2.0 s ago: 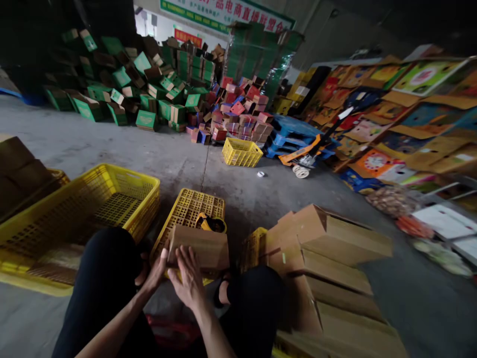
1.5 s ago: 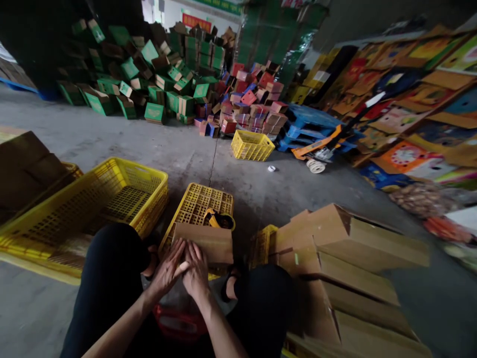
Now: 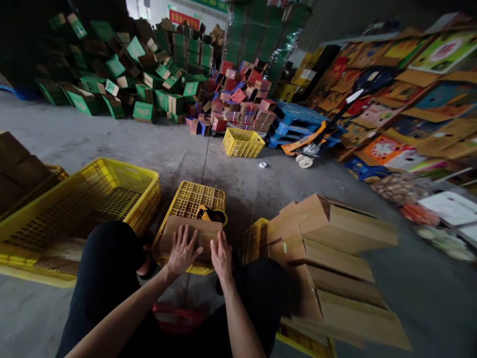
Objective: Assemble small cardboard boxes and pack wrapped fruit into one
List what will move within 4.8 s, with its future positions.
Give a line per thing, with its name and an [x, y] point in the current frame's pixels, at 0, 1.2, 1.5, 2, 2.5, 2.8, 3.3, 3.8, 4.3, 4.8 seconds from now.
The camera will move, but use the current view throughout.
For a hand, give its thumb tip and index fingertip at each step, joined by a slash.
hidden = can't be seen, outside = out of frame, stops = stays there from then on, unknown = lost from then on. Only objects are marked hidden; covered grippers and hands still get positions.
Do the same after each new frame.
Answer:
left hand: [200, 247]/[198, 231] [178, 239]/[179, 226] [173, 240]/[179, 230] [175, 240]/[178, 227] [184, 254]/[186, 238] [183, 252]/[188, 238] [178, 243]/[173, 227] [174, 240]/[175, 231] [167, 234]/[169, 226] [176, 243]/[170, 227]
right hand: [213, 241]/[219, 231] [194, 239]/[201, 229] [175, 237]/[177, 227] [212, 239]/[217, 230] [188, 253]/[189, 239] [186, 251]/[186, 238] [212, 247]/[214, 235] [183, 245]/[188, 231] [177, 242]/[176, 227] [209, 243]/[217, 232]

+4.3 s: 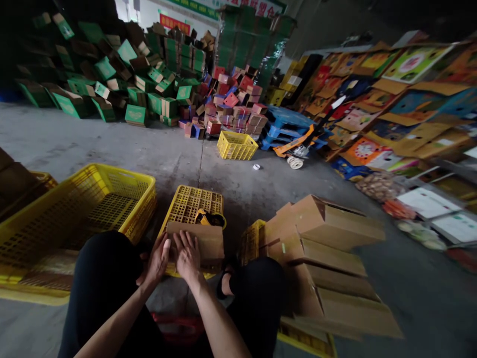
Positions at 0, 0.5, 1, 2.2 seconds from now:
left hand: [167, 241]/[169, 232] [177, 250]/[169, 233] [190, 265]/[194, 247] [183, 253]/[180, 237]
right hand: [178, 248]/[176, 233] [209, 248]/[217, 236] [193, 263]/[194, 246] [218, 253]/[218, 242]

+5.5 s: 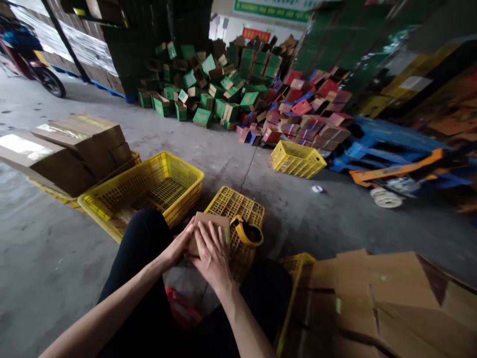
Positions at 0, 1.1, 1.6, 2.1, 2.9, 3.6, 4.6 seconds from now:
small brown cardboard box: [209, 237] [183, 231] [215, 234] [235, 246] [235, 245] stops
left hand: [195, 227]/[199, 221] [165, 252]/[162, 203] [208, 252]/[209, 217] [230, 260]/[232, 235] [235, 260]/[240, 243] [236, 249]/[245, 237] [221, 251]/[230, 241]
right hand: [191, 256]/[194, 226] [193, 236]/[206, 207] [223, 245]/[234, 222] [240, 261]/[249, 245] [249, 250]/[252, 236] [236, 265]/[240, 247] [230, 255]/[231, 240]

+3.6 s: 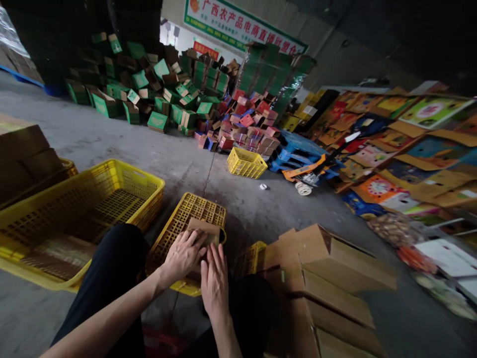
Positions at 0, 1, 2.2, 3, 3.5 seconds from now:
left hand: [203, 249]/[210, 235] [189, 254]/[197, 242] [194, 269]/[197, 242] [203, 263]/[203, 241] [208, 274]/[220, 251]
right hand: [204, 263]/[207, 246] [198, 255]/[198, 241] [197, 242]/[194, 235] [225, 245]/[213, 237] [225, 250]/[217, 234]

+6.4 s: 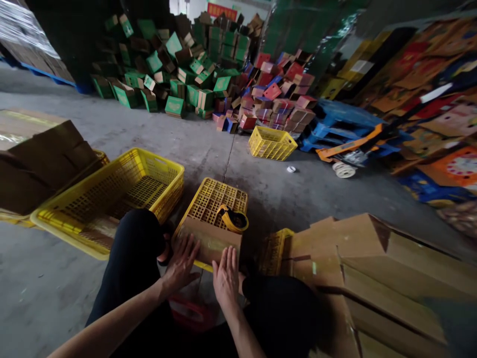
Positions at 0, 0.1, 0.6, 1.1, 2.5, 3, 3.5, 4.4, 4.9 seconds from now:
left hand: [199, 271]/[198, 241] [201, 272]/[201, 243] [197, 261]/[205, 244] [189, 259]/[197, 244] [198, 257]/[195, 231] [198, 257]/[196, 233] [223, 268]/[230, 244] [196, 253]/[189, 223] [193, 257]/[191, 233]
right hand: [215, 261]/[226, 247] [212, 262]/[221, 247] [206, 258]/[206, 242] [209, 261]/[210, 246] [211, 250]/[215, 236] [219, 258]/[232, 243] [224, 259]/[232, 242] [215, 253]/[232, 238] [215, 253]/[231, 239]

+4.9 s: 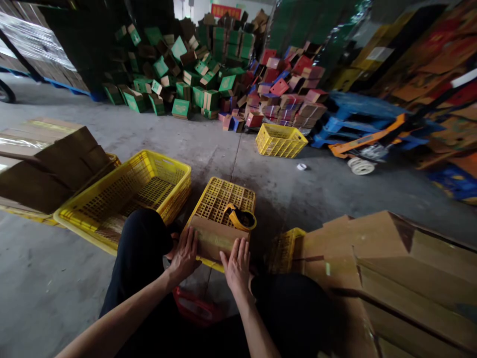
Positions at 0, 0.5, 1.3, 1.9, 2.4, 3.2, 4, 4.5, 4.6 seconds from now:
left hand: [201, 256]/[198, 232] [200, 269]/[201, 244] [198, 269]/[205, 245] [199, 267]/[204, 245] [211, 263]/[217, 243] [203, 262]/[215, 245] [188, 262]/[190, 240] [190, 257]/[192, 241] [189, 257]/[192, 241]
right hand: [222, 252]/[238, 238] [219, 253]/[230, 239] [215, 260]/[214, 243] [215, 260]/[214, 246] [215, 261]/[219, 242] [234, 262]/[234, 253] [235, 261]/[243, 249] [235, 263]/[240, 257] [236, 260]/[240, 257]

